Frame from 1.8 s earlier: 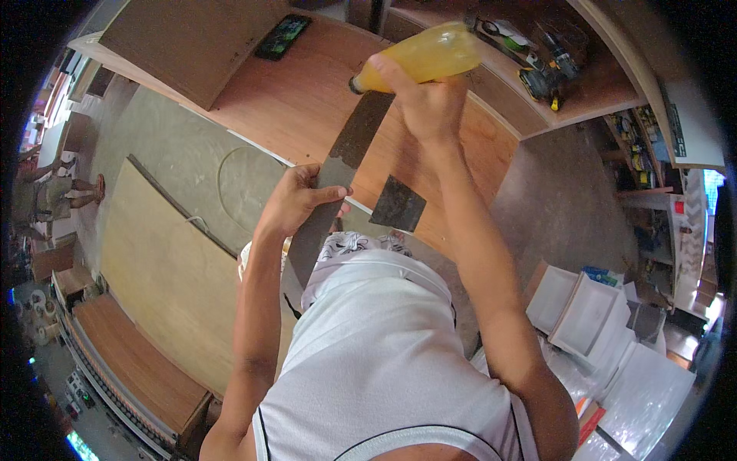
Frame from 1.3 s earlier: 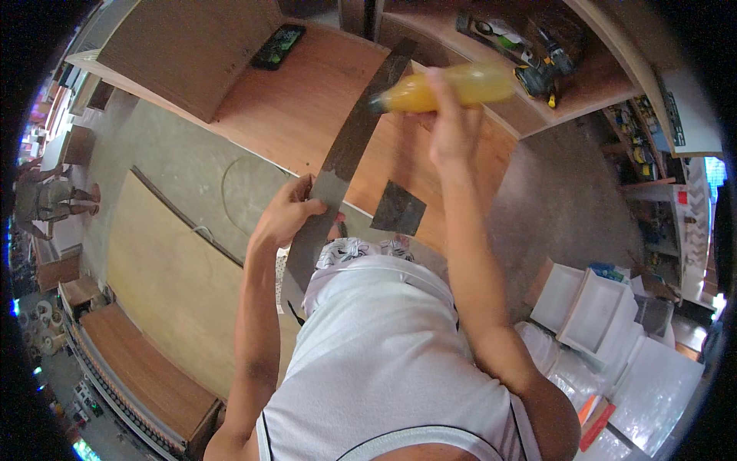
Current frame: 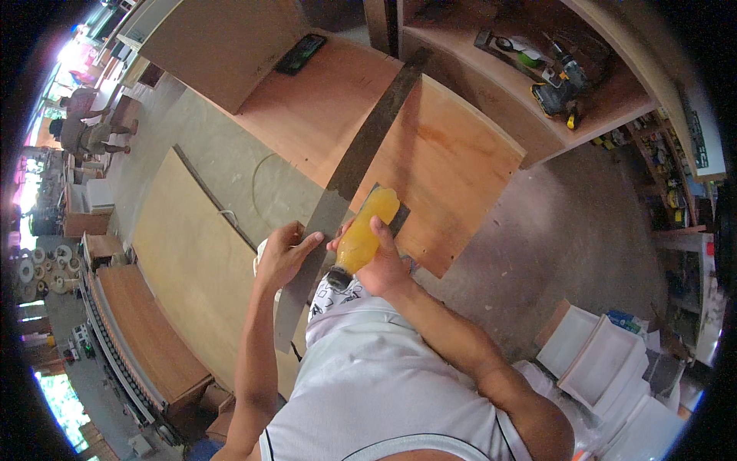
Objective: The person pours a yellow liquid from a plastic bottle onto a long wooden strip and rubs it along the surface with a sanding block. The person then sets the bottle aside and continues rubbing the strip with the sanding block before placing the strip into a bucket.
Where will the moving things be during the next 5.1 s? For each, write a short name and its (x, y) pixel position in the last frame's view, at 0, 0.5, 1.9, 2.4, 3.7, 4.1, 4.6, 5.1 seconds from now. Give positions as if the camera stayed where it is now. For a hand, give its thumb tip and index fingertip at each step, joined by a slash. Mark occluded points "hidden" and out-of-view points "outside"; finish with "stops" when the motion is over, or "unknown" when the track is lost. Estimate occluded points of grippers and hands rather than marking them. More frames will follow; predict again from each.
plastic bottle of yellow liquid: (365, 234) (335, 231) (434, 177) (476, 159) (490, 177) (483, 159) (455, 107) (444, 85)
long dark wooden strip: (334, 204) (311, 173) (378, 157) (419, 191) (477, 237) (475, 232) (468, 214) (456, 203)
left hand: (319, 233)/(302, 248) (302, 202)/(288, 214) (385, 179)/(374, 168) (432, 254)/(424, 241) (488, 248)/(477, 243) (487, 253)/(477, 249) (484, 255)/(476, 254) (473, 266)/(465, 264)
right hand: (381, 213)/(349, 227) (351, 216)/(319, 221) (443, 161)/(408, 176) (490, 140)/(461, 153) (485, 212)/(472, 191) (478, 194)/(471, 171) (448, 131)/(445, 115) (436, 102)/(434, 90)

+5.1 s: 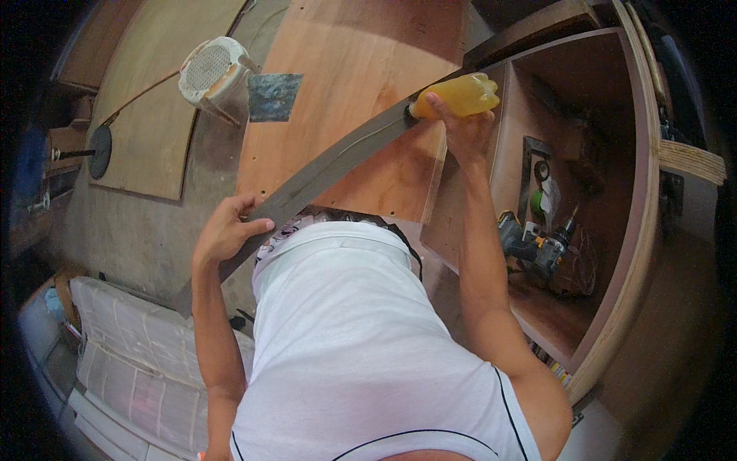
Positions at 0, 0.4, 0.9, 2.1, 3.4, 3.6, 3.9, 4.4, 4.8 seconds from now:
plastic bottle of yellow liquid: (455, 98) (444, 101) (458, 110) (443, 110) (406, 142) (404, 142) (421, 130) (429, 122) (448, 110)
long dark wooden strip: (326, 169) (330, 164) (331, 168) (334, 171) (318, 189) (320, 189) stops
left hand: (270, 225)/(268, 215) (271, 213)/(268, 208) (275, 216)/(273, 203) (273, 223)/(267, 211) (279, 225)/(278, 203) stops
right hand: (429, 95)/(444, 91) (414, 103)/(431, 97) (424, 104)/(444, 95) (408, 119)/(425, 105) (374, 142)/(392, 126) (375, 142)/(391, 129) (395, 127)/(409, 118) (397, 119)/(415, 112) (414, 104)/(434, 101)

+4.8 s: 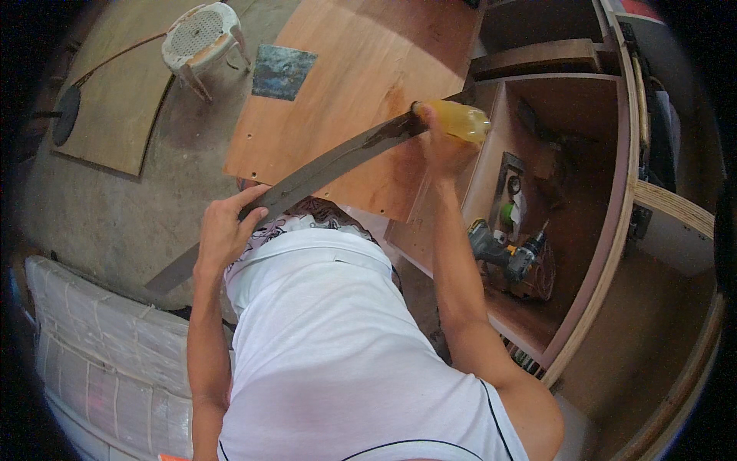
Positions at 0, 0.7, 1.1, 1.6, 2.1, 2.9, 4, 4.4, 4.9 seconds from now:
plastic bottle of yellow liquid: (453, 120) (444, 142) (429, 145) (426, 147) (395, 160) (438, 134) (443, 139) (441, 133) (386, 151)
right hand: (422, 108)/(441, 109) (416, 127)/(433, 128) (397, 131)/(417, 128) (392, 134)/(410, 129) (361, 151)/(380, 140) (409, 122)/(431, 117) (409, 133)/(424, 128) (404, 128)/(424, 128) (357, 148)/(372, 141)

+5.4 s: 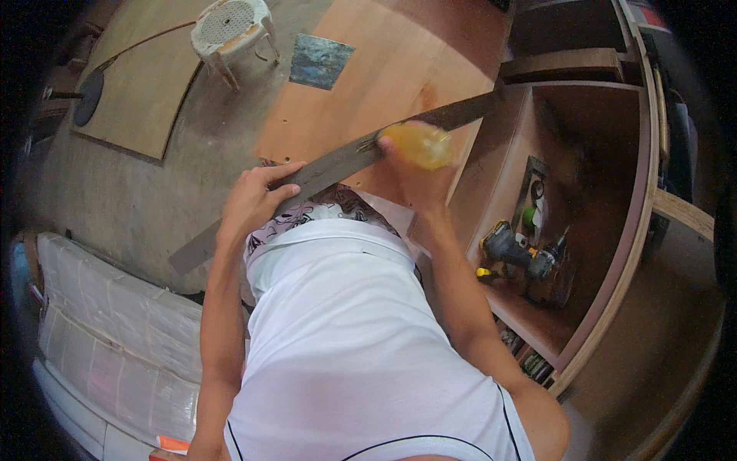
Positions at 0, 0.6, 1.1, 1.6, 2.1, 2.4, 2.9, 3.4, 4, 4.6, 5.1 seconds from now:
plastic bottle of yellow liquid: (417, 143) (398, 153) (416, 141) (421, 135) (422, 171) (426, 153) (393, 169) (380, 172) (393, 159) (368, 184) (402, 155)
right hand: (383, 142)/(400, 132) (364, 150)/(383, 136) (378, 138)/(398, 133) (389, 125)/(409, 122) (388, 150)/(415, 142) (390, 140)/(415, 133) (350, 162)/(371, 150) (340, 162)/(359, 146) (348, 153)/(368, 141) (331, 180)/(352, 162) (354, 157)/(373, 148)

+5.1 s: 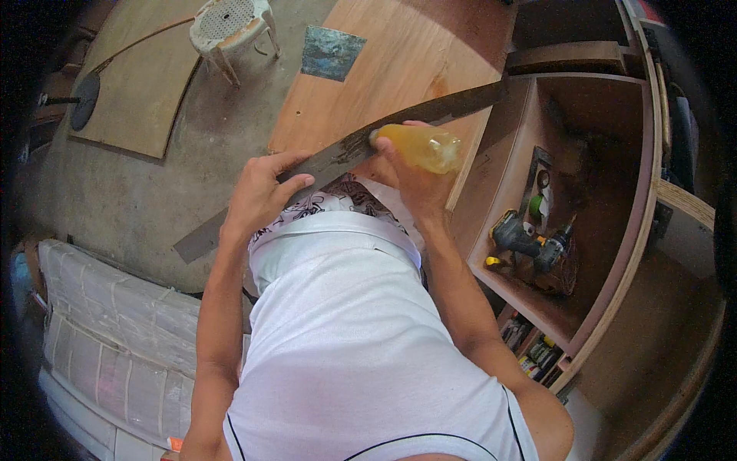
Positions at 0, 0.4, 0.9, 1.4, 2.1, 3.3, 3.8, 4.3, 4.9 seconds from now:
plastic bottle of yellow liquid: (418, 146) (380, 171) (410, 147) (428, 136) (421, 150) (451, 145) (460, 146) (473, 143) (440, 152)
long dark wooden strip: (342, 156) (338, 150) (336, 162) (342, 160) (344, 158) (358, 156) (362, 154) stops
left hand: (306, 179)/(304, 158) (304, 188)/(308, 158) (302, 202)/(314, 152) (303, 205)/(320, 155) (308, 203)/(321, 154) (316, 205)/(319, 162) (318, 203)/(323, 159) (318, 203)/(322, 160) (311, 204)/(312, 161)
right hand: (371, 149)/(388, 140) (346, 173)/(363, 153) (361, 162)/(379, 142) (374, 159)/(390, 135) (375, 171)/(392, 141) (413, 137)/(433, 126) (411, 146)/(432, 131) (427, 140)/(446, 132) (411, 144)/(424, 137)

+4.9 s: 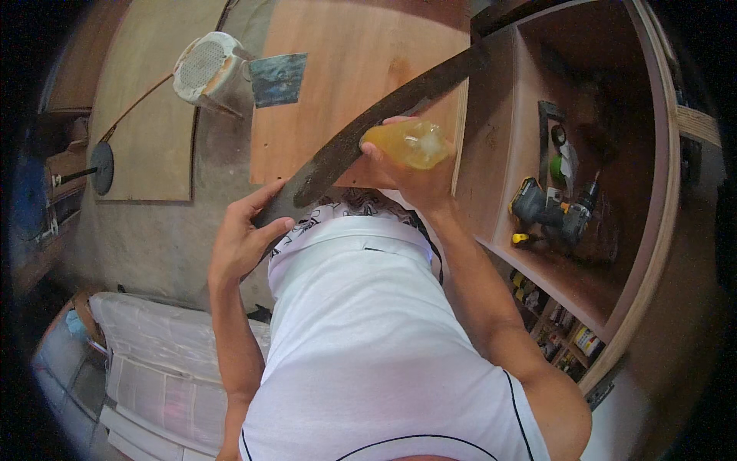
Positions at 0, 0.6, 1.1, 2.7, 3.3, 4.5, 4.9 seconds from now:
plastic bottle of yellow liquid: (407, 143) (456, 105) (444, 111) (465, 96) (460, 100) (487, 92) (504, 93)
long dark wooden strip: (329, 163) (333, 162) (328, 163) (335, 153) (329, 159) (343, 146) (337, 159)
left hand: (293, 226)/(288, 185) (292, 224)/(287, 183) (288, 224)/(284, 183) (282, 223)/(280, 183) (282, 230)/(279, 187) (279, 225)/(277, 182) (263, 234)/(254, 227)
right hand: (371, 144)/(387, 131) (409, 107)/(428, 101) (405, 112)/(424, 98) (433, 91)/(451, 90) (420, 101)/(444, 96) (485, 79)/(488, 74) (499, 83)/(499, 76)

